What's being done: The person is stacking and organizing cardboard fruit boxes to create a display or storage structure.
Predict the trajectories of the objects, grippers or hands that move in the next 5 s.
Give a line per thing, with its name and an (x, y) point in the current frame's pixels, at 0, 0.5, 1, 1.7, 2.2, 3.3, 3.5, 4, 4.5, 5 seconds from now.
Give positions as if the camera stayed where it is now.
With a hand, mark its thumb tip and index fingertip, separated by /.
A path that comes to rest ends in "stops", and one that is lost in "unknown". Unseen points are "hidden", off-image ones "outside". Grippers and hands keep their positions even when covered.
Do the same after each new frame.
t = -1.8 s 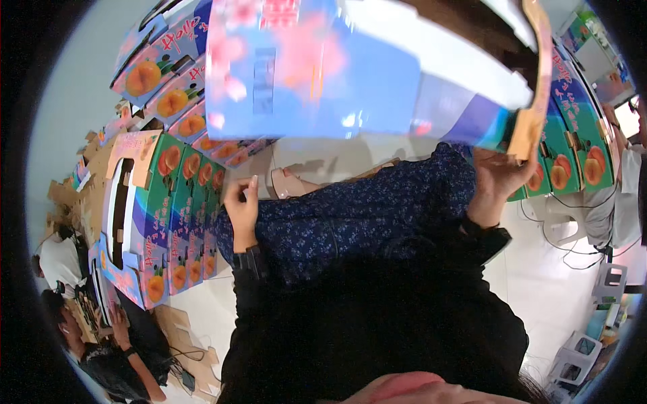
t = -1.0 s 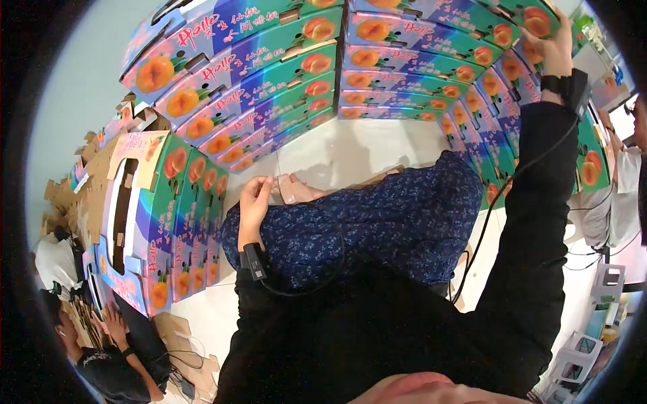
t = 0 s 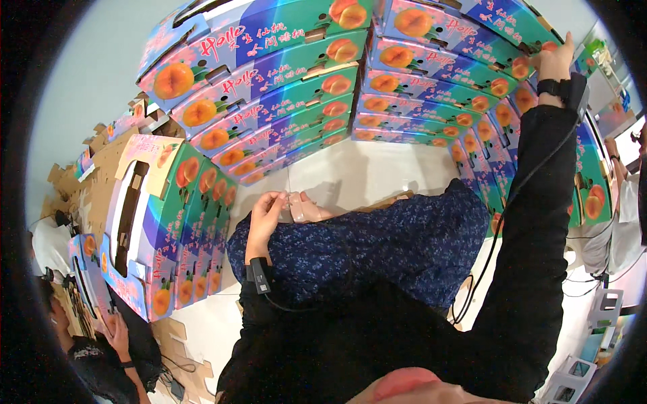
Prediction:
colorful cardboard peach box: (495, 14) (488, 10) (446, 80) (248, 210) (106, 241) (132, 216) stops
colorful cardboard peach box: (93, 283) (93, 283) (93, 283) (93, 283) (93, 283) (93, 283) (93, 283) (193, 358) outside hidden
left hand: (282, 195)/(285, 197) (282, 194)/(284, 196) (276, 203)/(279, 184) (202, 299)/(193, 283) (125, 357)/(115, 357) (174, 341)/(173, 345) (216, 322)/(199, 333) (226, 322)/(208, 336) (192, 364)/(190, 376) unknown
right hand: (558, 32)/(552, 36) (549, 39)/(549, 36) (564, 148)/(563, 129) (391, 217)/(391, 178) (155, 190)/(153, 136) (309, 206)/(299, 197) (372, 181)/(370, 177) (366, 189)/(363, 188) (362, 189)/(359, 189) (358, 193)/(356, 192)

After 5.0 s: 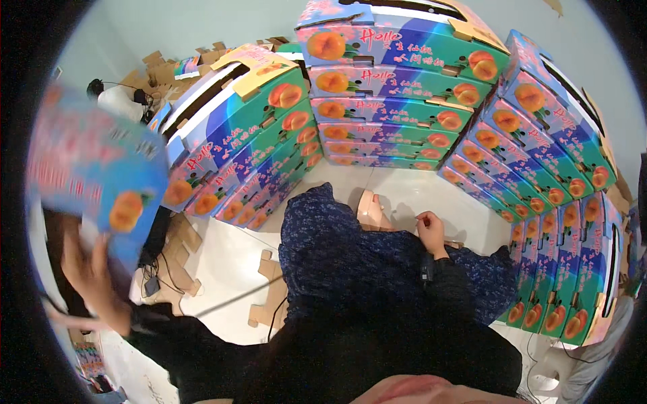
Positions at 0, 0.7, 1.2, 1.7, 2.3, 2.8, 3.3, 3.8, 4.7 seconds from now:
colorful cardboard peach box: (91, 212) (204, 76) (213, 85) (211, 85) (167, 105) (138, 196) (121, 182) (191, 109) (191, 129)
left hand: (92, 233)/(75, 218) (223, 35)/(212, 45) (233, 38)/(217, 57) (220, 43)/(209, 56) (240, 98)/(218, 70) (225, 170)/(220, 149) (176, 138)/(177, 113) (189, 255)/(118, 252) (137, 197)/(138, 187)
right hand: (421, 220)/(419, 218) (417, 222)/(416, 219) (408, 224)/(409, 220) (405, 226)/(406, 220) (387, 177)/(387, 171) (282, 218)/(161, 86) (283, 217)/(277, 96) (215, 137)/(261, 98) (275, 111)/(320, 85)

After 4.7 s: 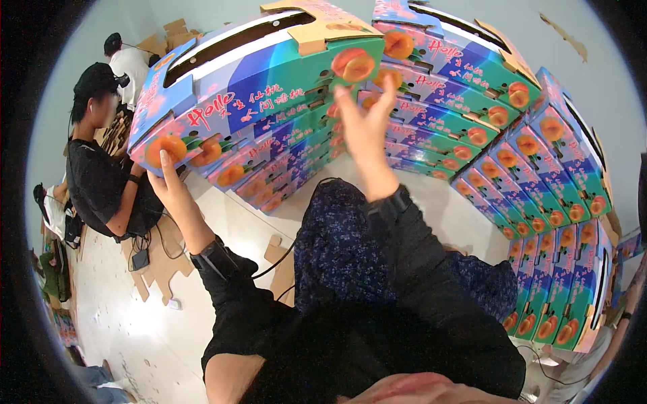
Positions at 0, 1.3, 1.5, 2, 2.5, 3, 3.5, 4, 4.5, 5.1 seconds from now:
colorful cardboard peach box: (253, 86) (248, 84) (247, 84) (247, 80) (255, 69) stops
left hand: (162, 151)/(161, 142) (164, 151)/(183, 132) (154, 163)/(172, 139) (164, 142)/(169, 139) (151, 177)/(170, 145) (184, 167)/(186, 152) (192, 172)/(190, 158) (327, 159)/(293, 139) (399, 191)/(400, 170) (393, 198)/(392, 186)
right hand: (342, 91)/(384, 78) (325, 67)/(358, 43) (324, 65)/(362, 44) (324, 69)/(361, 54) (332, 96)/(364, 68) (443, 197)/(454, 182) (459, 202)/(474, 190) (605, 216)/(607, 221) (611, 192)/(604, 193) (611, 210)/(602, 205)

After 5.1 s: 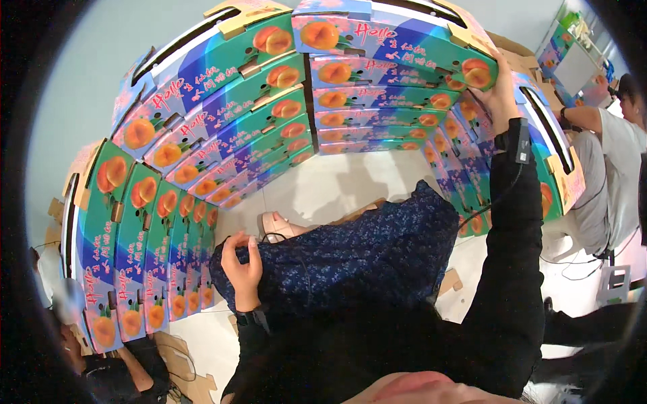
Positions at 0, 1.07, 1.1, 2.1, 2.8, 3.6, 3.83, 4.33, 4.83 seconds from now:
colorful cardboard peach box: (396, 38) (566, 132) (562, 134) (518, 114) stops
colorful cardboard peach box: (197, 76) (197, 76) (197, 76) (197, 76) (193, 83) (269, 45) (353, 21) (392, 25) (398, 27)
left hand: (252, 240)/(242, 232) (429, 199)/(422, 128) (425, 200)/(418, 132) (262, 174)/(257, 157) (269, 192)/(267, 183) (276, 196)/(273, 186) (279, 197)/(276, 187) (281, 201)/(278, 192) (282, 201)/(278, 193)
right hand: (495, 49)/(481, 50) (608, 203)/(599, 190) (606, 198)/(597, 185) (529, 142)/(543, 116) (243, 59)/(200, 37) (354, 19)/outside (425, 33)/outside (454, 44)/(432, 6) (454, 41)/(441, 9)

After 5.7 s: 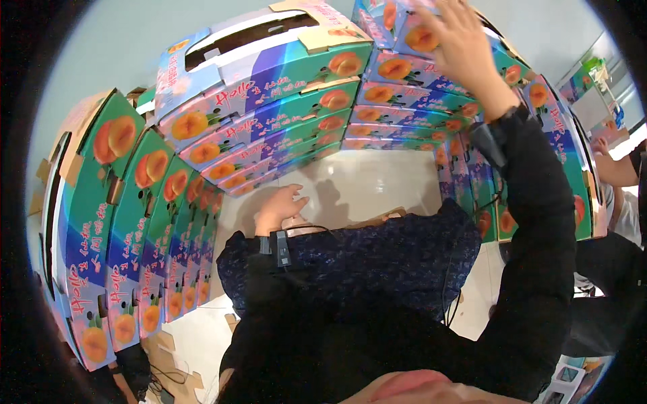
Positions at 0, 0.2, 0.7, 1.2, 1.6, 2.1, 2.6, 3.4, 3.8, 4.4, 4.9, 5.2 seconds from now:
colorful cardboard peach box: (129, 244) (129, 244) (129, 244) (129, 244) (129, 244) (129, 244) (129, 244) (129, 244) (129, 244) (129, 244) (129, 244) (121, 226)
colorful cardboard peach box: (83, 234) (83, 234) (83, 234) (88, 242) (89, 237) (143, 149) (184, 69) (258, 58) (255, 72) (271, 65) stops
left hand: (307, 199)/(299, 188) (304, 199)/(296, 186) (312, 195)/(306, 184) (311, 200)/(304, 187) (311, 202)/(305, 190) (315, 202)/(307, 191) (315, 204)/(306, 191) (314, 206)/(307, 192) (314, 197)/(309, 185) (253, 208)/(249, 208) (118, 336)/(117, 329) (108, 314)/(121, 301)
right hand: (444, 42)/(428, 3) (318, 63)/(279, 30) (115, 193)/(62, 214) (114, 175)/(68, 203) (96, 187)/(71, 195) (250, 43)/(212, 4) outside (332, 38)/(317, 8) (339, 55)/(312, 2) (420, 178)/(421, 169) (407, 195)/(406, 187) (408, 197)/(406, 190)

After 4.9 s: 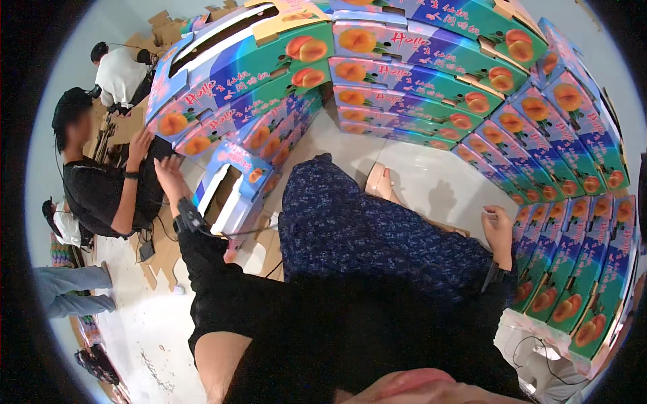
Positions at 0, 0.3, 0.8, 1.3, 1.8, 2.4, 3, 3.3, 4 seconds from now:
colorful cardboard peach box: (238, 71) (236, 71) (229, 74) (230, 72) (237, 60) (249, 47) stops
colorful cardboard peach box: (251, 109) (250, 109) (249, 112) (253, 107) (265, 87) (274, 78) stops
left hand: (156, 154)/(161, 151) (162, 135)/(182, 136) (170, 142)/(191, 131) (175, 143)/(193, 134) (199, 127)/(212, 117) (210, 110)/(226, 100) (294, 128)/(290, 120) (330, 101)/(353, 105) (329, 93)/(348, 107)
right hand: (484, 216)/(487, 209) (483, 219)/(485, 213) (482, 218)/(483, 214) (478, 216)/(478, 212) stops

